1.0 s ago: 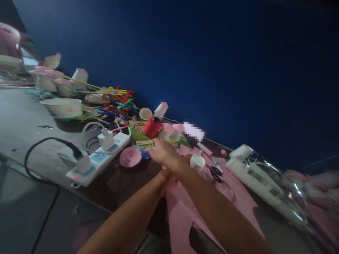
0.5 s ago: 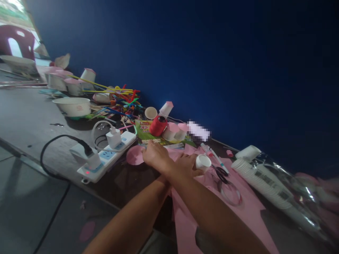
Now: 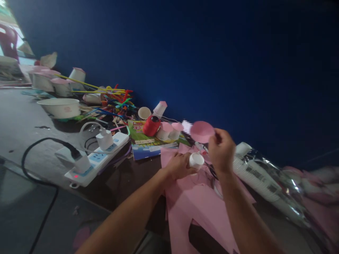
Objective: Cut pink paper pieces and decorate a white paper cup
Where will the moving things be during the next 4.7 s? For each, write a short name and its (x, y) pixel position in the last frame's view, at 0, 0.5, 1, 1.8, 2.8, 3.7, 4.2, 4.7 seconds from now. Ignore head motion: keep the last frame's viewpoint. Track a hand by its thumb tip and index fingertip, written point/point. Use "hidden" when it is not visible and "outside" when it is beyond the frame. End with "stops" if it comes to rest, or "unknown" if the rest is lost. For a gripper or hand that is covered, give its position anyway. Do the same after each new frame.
pink paper cone: (202, 132) (211, 155) (202, 154) (196, 157) stops
right hand: (212, 137)/(208, 131) (216, 154)/(211, 150) (203, 160)/(199, 155) (207, 160)/(211, 146) (194, 159)/(195, 150) (194, 159)/(194, 151) (194, 159)/(194, 151) (205, 157)/(211, 143)

